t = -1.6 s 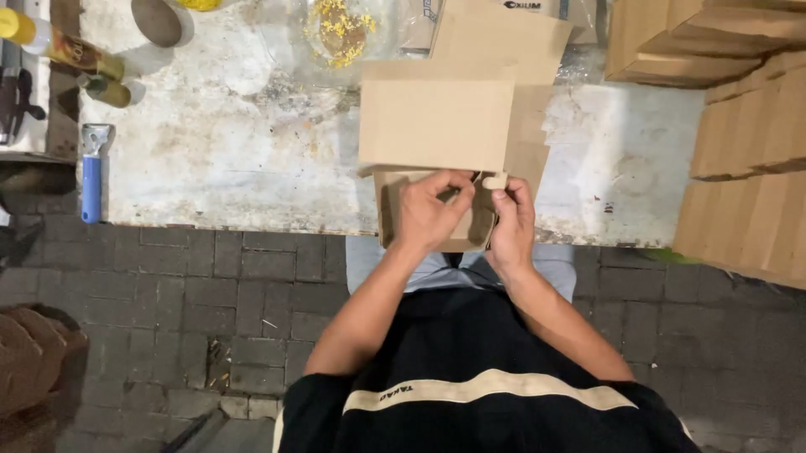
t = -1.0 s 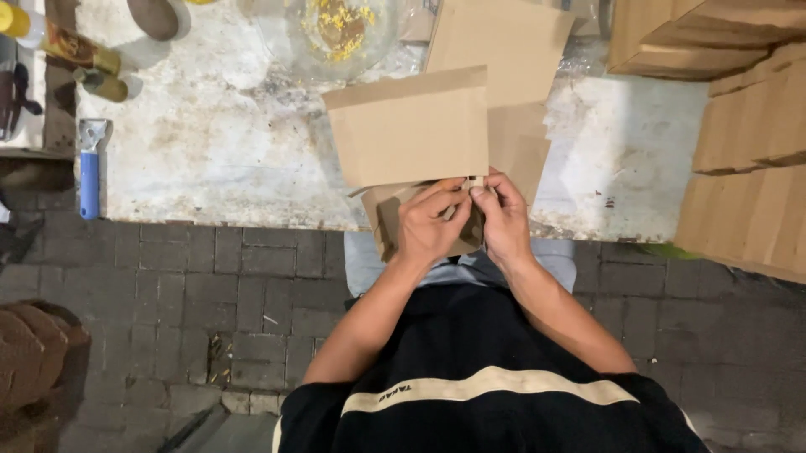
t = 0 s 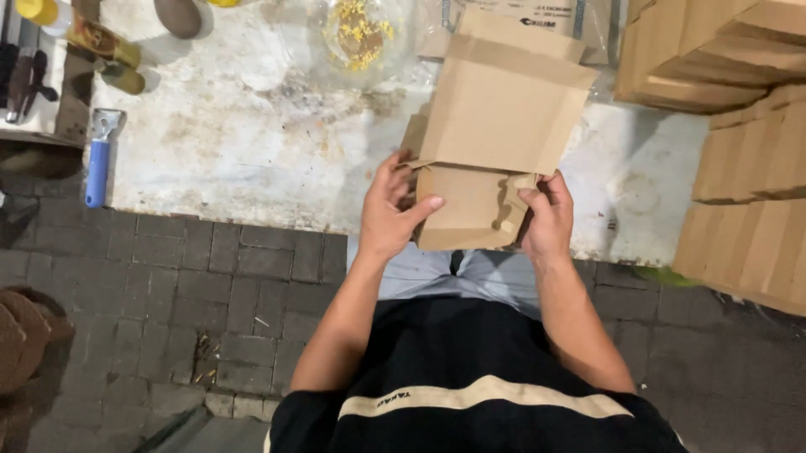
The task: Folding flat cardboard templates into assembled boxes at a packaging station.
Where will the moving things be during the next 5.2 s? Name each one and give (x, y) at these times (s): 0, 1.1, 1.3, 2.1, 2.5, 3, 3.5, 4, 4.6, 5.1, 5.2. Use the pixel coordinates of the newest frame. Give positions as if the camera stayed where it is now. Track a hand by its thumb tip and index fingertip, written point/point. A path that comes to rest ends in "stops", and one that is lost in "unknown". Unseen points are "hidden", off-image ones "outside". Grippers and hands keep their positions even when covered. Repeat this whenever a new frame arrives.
brown cardboard box: (485, 157) (537, 239) (536, 234) (551, 209) (493, 199) (484, 211) (483, 157) (465, 159) (452, 164) (446, 167) (447, 170)
left hand: (444, 202)/(405, 150) (487, 214)/(483, 207) (487, 207)/(484, 202) (494, 216)/(497, 217) (414, 198)/(424, 155) (441, 189)/(438, 181) (541, 229)/(526, 204) (482, 193)/(483, 194) (486, 201)/(489, 201) (490, 210)/(492, 209) (491, 213)/(495, 209)
right hand: (522, 192)/(531, 181) (511, 209)/(518, 205) (508, 215)/(520, 204) (501, 232)/(526, 198) (534, 200)/(568, 183) (548, 211)/(541, 154) (512, 203)/(554, 187) (511, 205)/(515, 203) (494, 208)/(503, 209) stops

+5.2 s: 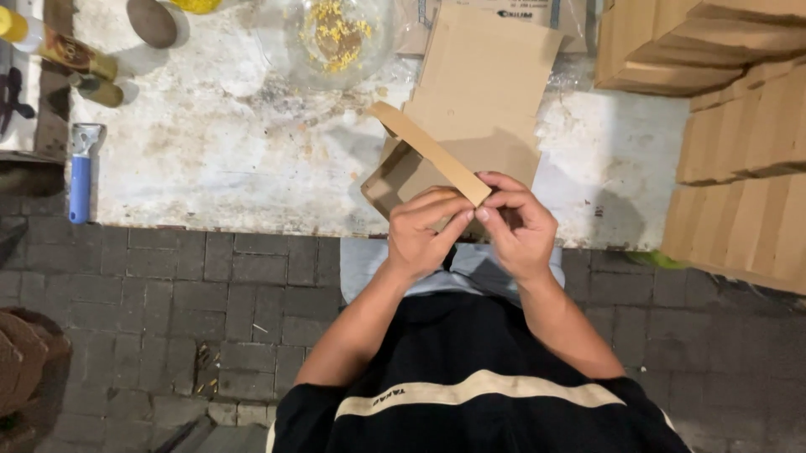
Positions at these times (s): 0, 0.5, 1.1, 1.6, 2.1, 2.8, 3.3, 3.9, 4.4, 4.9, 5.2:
brown cardboard box: (428, 166) (466, 198) (486, 145) (494, 145) (483, 155) (446, 153) (454, 157) (649, 90) outside outside outside
small metal stapler: hidden hidden hidden hidden hidden hidden hidden (591, 179) (600, 199) (543, 191) (535, 187)
left hand: (473, 207)/(477, 202) (408, 171)/(401, 154) (476, 211)/(470, 203) (479, 202)/(474, 197) (465, 195)/(448, 167) (403, 197)/(398, 177) (446, 218)/(441, 201) (582, 186)/(591, 175) outside (485, 252)/(507, 219) (490, 238)/(501, 214)
right hand: (476, 207)/(484, 202) (540, 173)/(539, 166) (492, 199)/(501, 191) (488, 197)/(490, 190) (464, 219)/(460, 198) (468, 204)/(493, 166) (462, 208)/(460, 173) (571, 192)/(598, 174) (590, 212)/(600, 192) (527, 196)/(545, 172) (524, 192)/(539, 167)

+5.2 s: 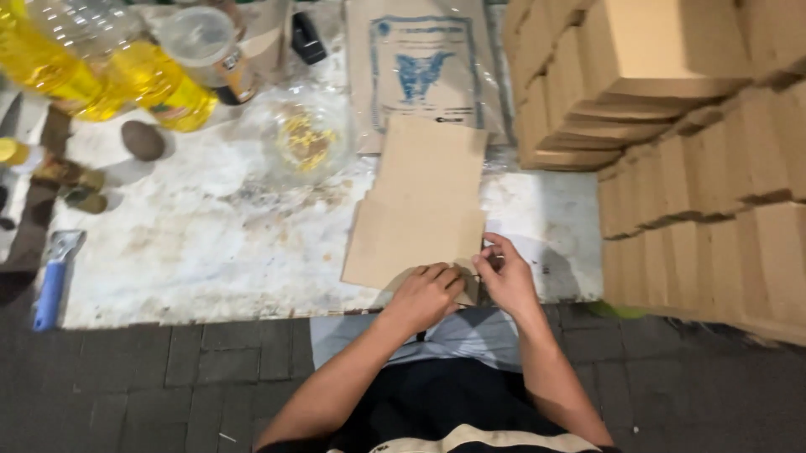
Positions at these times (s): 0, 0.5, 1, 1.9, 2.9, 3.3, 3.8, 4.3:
brown cardboard box: (422, 208) (420, 215) (408, 227) (399, 219) (349, 196) (358, 202) (352, 205) (347, 205)
left hand: (457, 305)/(463, 281) (454, 303)/(458, 291) (439, 266)/(442, 265) (427, 301)/(431, 300) (404, 277)/(401, 273) (419, 276)/(413, 264) stops
right hand: (479, 260)/(489, 237) (477, 262)/(482, 243) (484, 251)/(470, 263) (445, 274)/(445, 268) (428, 273)/(426, 270) (426, 267)/(429, 268) (425, 267)/(425, 269) (433, 266)/(432, 265)

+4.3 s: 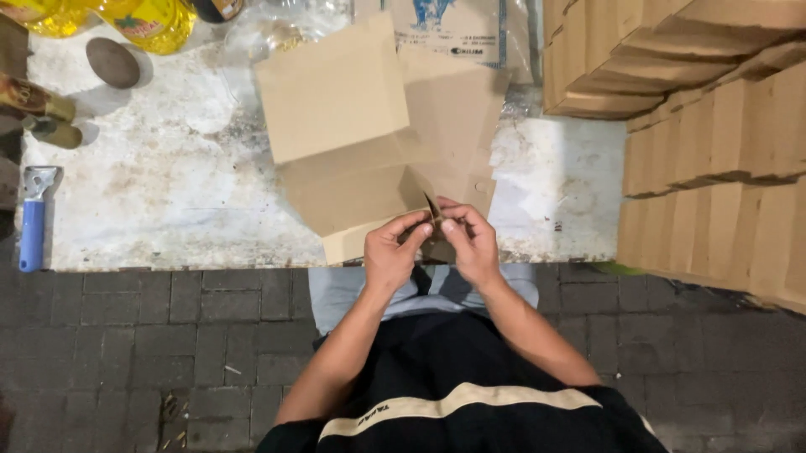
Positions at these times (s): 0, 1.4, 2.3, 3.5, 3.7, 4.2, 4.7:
brown cardboard box: (350, 148) (376, 158) (421, 122) (417, 139) (425, 140) (417, 148) (395, 180)
left hand: (430, 226)/(424, 211) (380, 239)/(378, 244) (409, 229)/(403, 224) (402, 221)/(398, 226) (377, 217)/(373, 227) (450, 195)/(430, 176) (436, 203)/(435, 198)
right hand: (442, 220)/(441, 217) (475, 199)/(482, 192) (435, 223)/(436, 223) (426, 264)/(407, 232) (482, 207)/(505, 199) (452, 207)/(464, 176) (461, 200)/(471, 214)

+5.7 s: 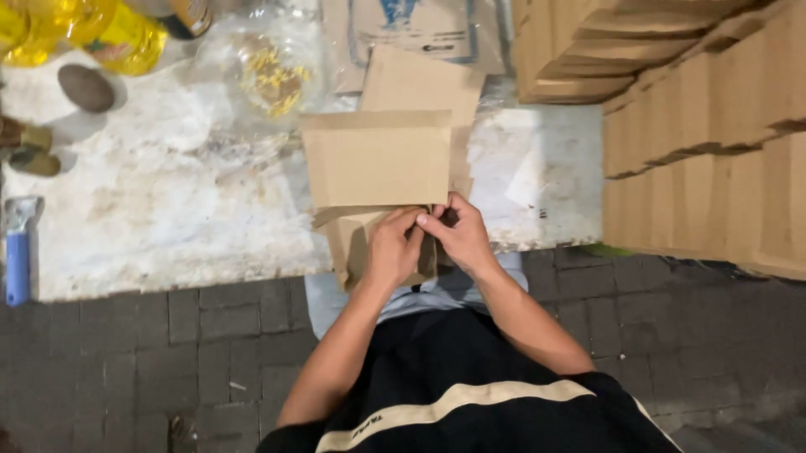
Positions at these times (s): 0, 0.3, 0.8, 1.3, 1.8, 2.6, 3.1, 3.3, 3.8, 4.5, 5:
brown cardboard box: (380, 195) (424, 199) (433, 208) (443, 203) (471, 229) (471, 223) (441, 203) (435, 225) (420, 221) (386, 172) (375, 182)
small metal stapler: hidden (479, 200) (470, 212) (461, 227) hidden hidden hidden hidden hidden hidden (437, 202)
left hand: (422, 219)/(429, 212) (383, 226)/(338, 214) (402, 211)/(375, 199) (422, 235)/(424, 234) (422, 216)/(417, 213) (439, 222)/(439, 217) (362, 198)/(361, 173) (389, 221)/(383, 178) (394, 190)/(379, 223) (455, 196)/(427, 181) (419, 205)/(412, 201)
right hand: (423, 217)/(435, 213) (458, 197)/(463, 186) (415, 263)/(428, 220) (457, 208)/(458, 211) (432, 202)/(424, 224) (451, 208)/(460, 198) (474, 204)/(495, 181) (484, 200)/(514, 154) (468, 198)/(464, 200) (436, 182)/(462, 173) (439, 202)/(433, 201)

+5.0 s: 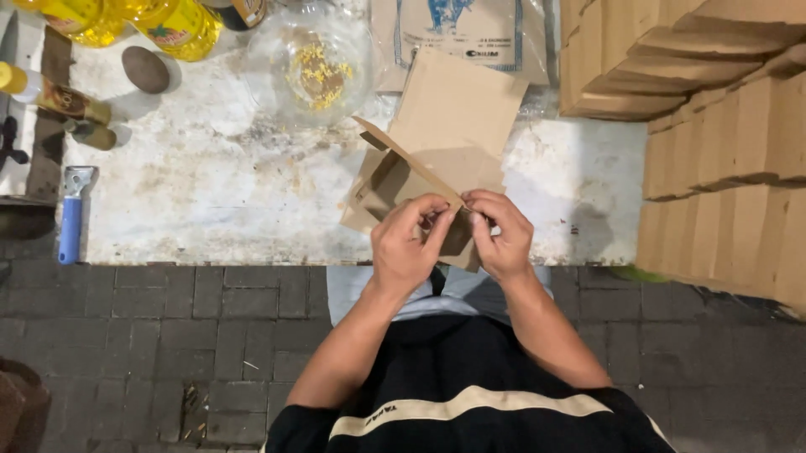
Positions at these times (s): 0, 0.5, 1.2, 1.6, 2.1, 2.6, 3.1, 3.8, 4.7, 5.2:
brown cardboard box: (409, 182) (400, 187) (405, 193) (406, 191) (411, 200) (440, 186) (469, 193) (491, 194) (503, 196) (498, 193)
left hand: (452, 210)/(445, 205) (445, 216)/(440, 217) (448, 226)/(449, 230) (446, 218)/(441, 227) (447, 221)/(456, 212) (408, 179)/(370, 146) (422, 199)/(401, 183) (459, 228)/(469, 223) (462, 215)/(465, 216) (459, 217)/(461, 218)
right hand: (471, 209)/(465, 206) (456, 217)/(460, 216) (449, 226)/(461, 221) (446, 230)/(456, 223) (462, 215)/(471, 205) (494, 189)/(501, 175) (476, 221)/(482, 201) (482, 228)/(490, 226) (481, 216)/(478, 214) (468, 218)/(470, 213)

